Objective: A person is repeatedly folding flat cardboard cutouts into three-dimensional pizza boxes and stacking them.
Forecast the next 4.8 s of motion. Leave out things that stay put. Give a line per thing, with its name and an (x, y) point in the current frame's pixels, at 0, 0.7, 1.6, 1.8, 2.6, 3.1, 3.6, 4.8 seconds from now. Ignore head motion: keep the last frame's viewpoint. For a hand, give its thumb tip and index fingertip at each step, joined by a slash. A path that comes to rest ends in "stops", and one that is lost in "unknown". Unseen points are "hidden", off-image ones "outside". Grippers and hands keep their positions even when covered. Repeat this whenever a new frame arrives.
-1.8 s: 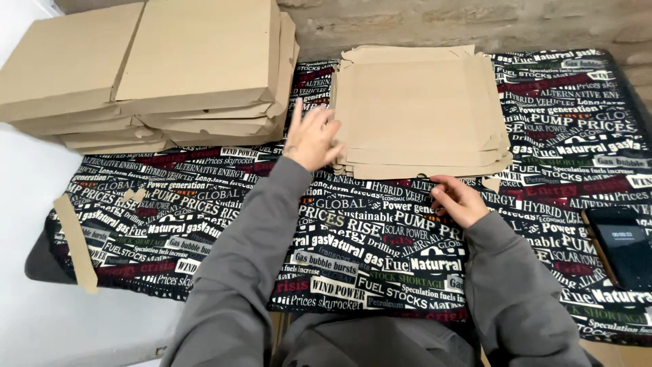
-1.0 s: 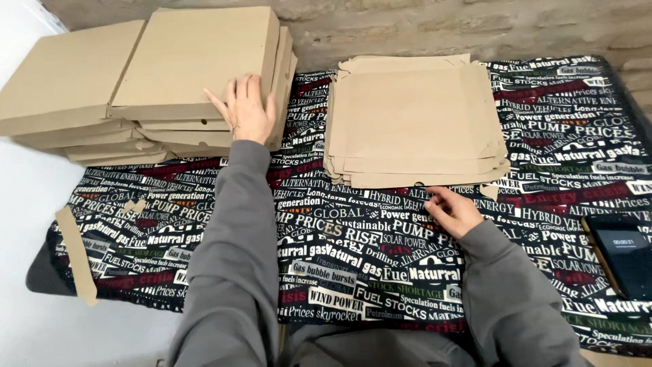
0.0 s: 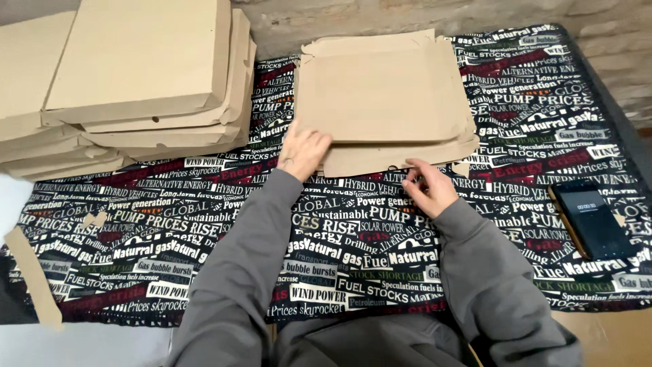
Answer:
plain cardboard pizza box lid: (379, 97) (354, 131) (382, 115) (381, 113) (373, 111) (368, 172) (377, 208) (372, 215)
left hand: (329, 145)/(328, 147) (275, 156)/(272, 154) (360, 198)/(355, 188) (359, 186)/(353, 185) (343, 181)/(334, 178) (289, 235)/(290, 236) (292, 283)/(295, 276) (296, 281)/(295, 272)
right hand: (402, 186)/(402, 165) (401, 196)/(400, 181) (378, 170)/(381, 171) (377, 173)/(380, 173) (377, 180)/(372, 164) (456, 135)/(462, 126) (454, 138)/(457, 128) (448, 135)/(433, 138)

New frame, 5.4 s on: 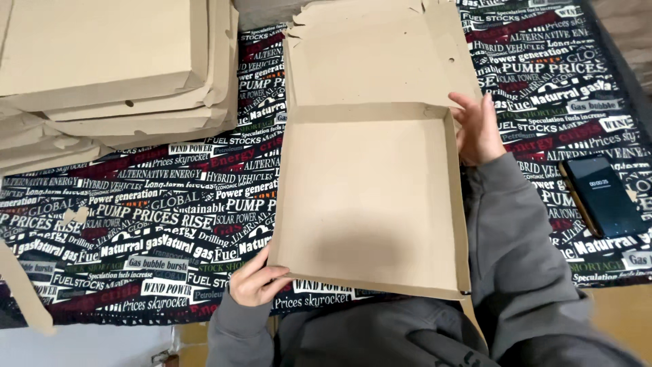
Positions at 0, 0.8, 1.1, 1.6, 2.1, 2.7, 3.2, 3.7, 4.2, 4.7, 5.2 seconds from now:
plain cardboard pizza box lid: (369, 199) (131, 25) (71, 23) (78, 26) stops
cardboard pizza box base with vent holes: (379, 59) (379, 59) (361, 85) (378, 74) (366, 115) (364, 95) (356, 96) (357, 92) (367, 93) (385, 154) (384, 203)
left hand: (292, 275)/(286, 270) (88, 158)/(72, 156) (41, 112)/(8, 100) (274, 126)/(278, 121) (277, 139)/(288, 124) (325, 160)/(316, 154) (304, 158)/(302, 154) (312, 162)/(313, 159) (310, 159)/(305, 154) (284, 213)/(284, 211) (280, 262)/(281, 258)
right hand: (491, 94)/(449, 94) (422, 129)/(419, 122) (407, 147)/(413, 124) (410, 133)/(410, 126) (432, 129)/(439, 131) (403, 150)/(399, 141) (412, 146)/(406, 140) (417, 147)/(411, 140) (431, 126)/(422, 126) (466, 104)/(473, 96) (462, 103)/(452, 101)

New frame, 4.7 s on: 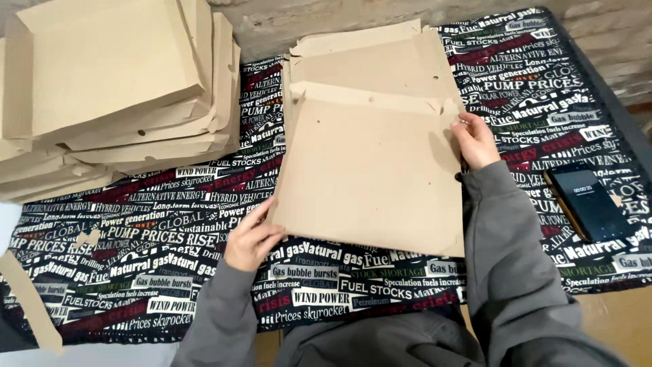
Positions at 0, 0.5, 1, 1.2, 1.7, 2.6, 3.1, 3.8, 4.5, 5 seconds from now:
cardboard pizza box base with vent holes: (372, 171) (369, 215) (364, 212) (368, 221) (366, 228) (363, 231) (362, 233) (366, 231) (340, 173) (351, 158)
left hand: (284, 231)/(284, 229) (281, 279)/(282, 275) (283, 278)/(283, 273) (287, 278)/(285, 271) (279, 153)/(279, 143) (287, 150)/(289, 145) (288, 156)/(288, 144) (294, 185)/(283, 185) (266, 145)/(263, 147) (251, 133)/(246, 141)
right hand: (454, 123)/(461, 115) (449, 123)/(439, 121) (437, 128)/(422, 128) (435, 128)/(418, 133) (421, 137)/(415, 134) (417, 139)/(407, 136) (417, 140)/(407, 137) (427, 128)/(418, 127) (420, 139)/(421, 132) (417, 144)/(421, 124)

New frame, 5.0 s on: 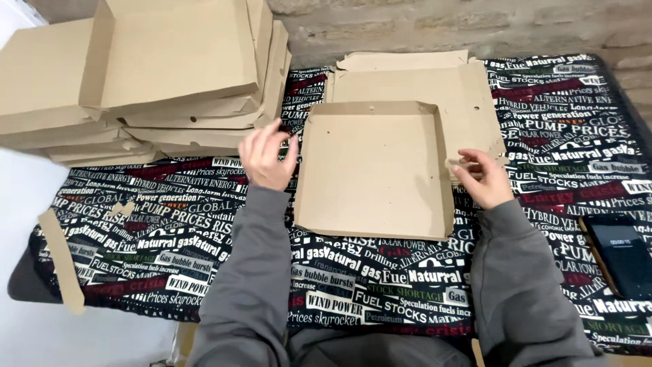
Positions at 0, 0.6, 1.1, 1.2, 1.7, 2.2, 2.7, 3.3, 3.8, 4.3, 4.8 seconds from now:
plain cardboard pizza box lid: (171, 49) (175, 50) (291, 58) (331, 78) (428, 105) (404, 167) (385, 168) (399, 169) (379, 228) (379, 230) (401, 240)
cardboard pizza box base with vent holes: (374, 171) (374, 171) (374, 171) (374, 171) (374, 171) (374, 171) (385, 181) (399, 179) (379, 230) (378, 233) (400, 243)
left hand: (296, 134)/(289, 141) (246, 74)/(254, 58) (279, 143)/(229, 126) (293, 180)/(236, 158) (261, 200)/(259, 170) (345, 229)/(330, 214) (325, 210)/(302, 199) (321, 212)/(312, 200) (296, 171)/(297, 161) (291, 169)/(284, 160) (300, 185)/(303, 171)
right hand: (452, 169)/(459, 151) (459, 184)/(462, 158) (486, 152)/(497, 139) (478, 156)/(484, 141) (475, 210)/(486, 174) (477, 215)/(480, 204) (451, 207)/(461, 206) (469, 215)/(469, 199) (469, 272)/(465, 240) (465, 264)/(461, 239) (499, 252)/(481, 232)

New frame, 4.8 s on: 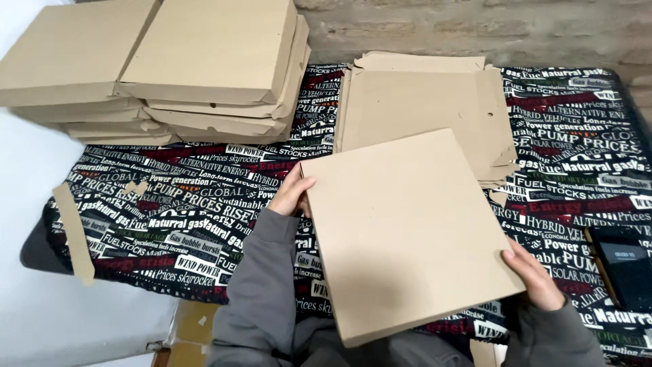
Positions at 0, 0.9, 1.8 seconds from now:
plain cardboard pizza box lid: (407, 234) (393, 219) (333, 157)
cardboard pizza box base with vent holes: (407, 236) (391, 224) (307, 174)
left hand: (311, 175)/(314, 162) (318, 182)/(328, 159) (254, 254)/(264, 212)
right hand: (503, 254)/(486, 234) (528, 198)/(489, 188) (487, 247)/(455, 225)

